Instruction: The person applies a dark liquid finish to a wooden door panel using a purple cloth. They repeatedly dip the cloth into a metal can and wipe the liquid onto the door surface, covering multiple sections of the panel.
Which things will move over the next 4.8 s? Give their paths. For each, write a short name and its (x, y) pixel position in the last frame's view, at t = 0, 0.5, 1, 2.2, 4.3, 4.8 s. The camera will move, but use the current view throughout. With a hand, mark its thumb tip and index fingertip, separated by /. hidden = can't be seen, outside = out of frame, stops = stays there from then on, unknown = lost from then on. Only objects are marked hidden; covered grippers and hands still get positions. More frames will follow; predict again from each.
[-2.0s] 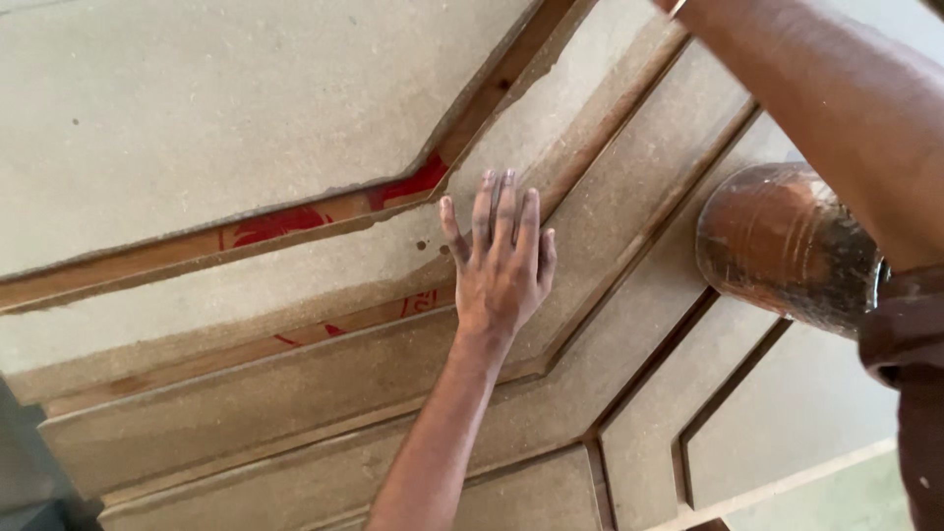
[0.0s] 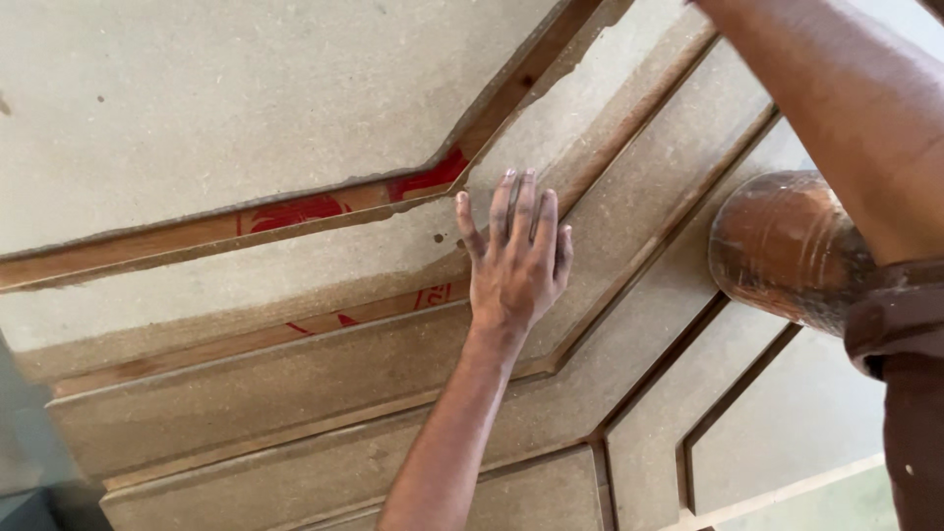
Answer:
purple cloth: hidden hidden hidden (342, 221) outside (51, 164)
left hand: (566, 229)/(547, 196) (558, 228)/(542, 198) (532, 245)/(529, 215) (110, 384)/(55, 363) (410, 284)/(366, 240) (183, 373)/(115, 360)

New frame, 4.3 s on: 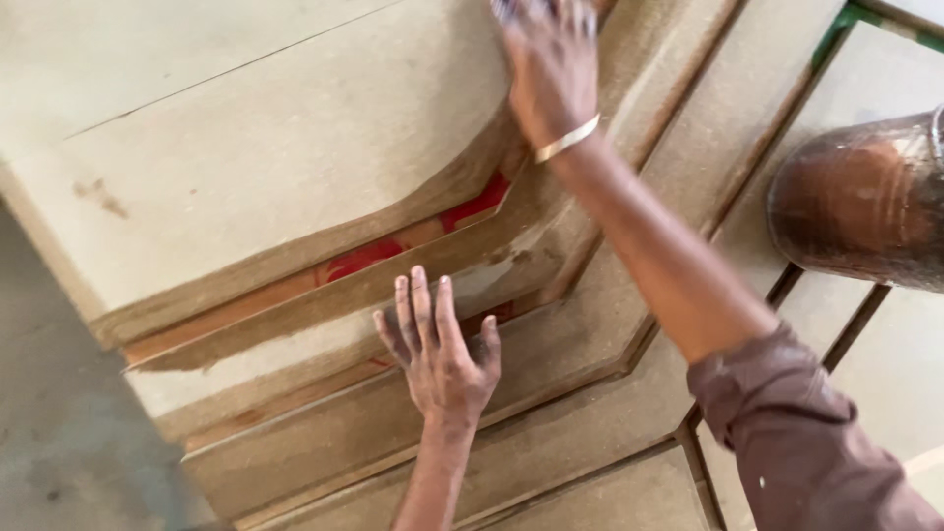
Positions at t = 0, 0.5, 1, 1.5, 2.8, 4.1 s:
purple cloth: (524, 9) (168, 243) (518, 154) outside (604, 262) hidden
left hand: (485, 314)/(440, 277) (291, 417)/(235, 410) (390, 386)/(360, 354) (531, 325)/(501, 280) (516, 325)/(481, 288) (510, 327)/(489, 289)
right hand: (516, 66)/(476, 20) (211, 307)/(147, 270) (538, 196)/(490, 153) outside (623, 266)/(618, 220) unknown

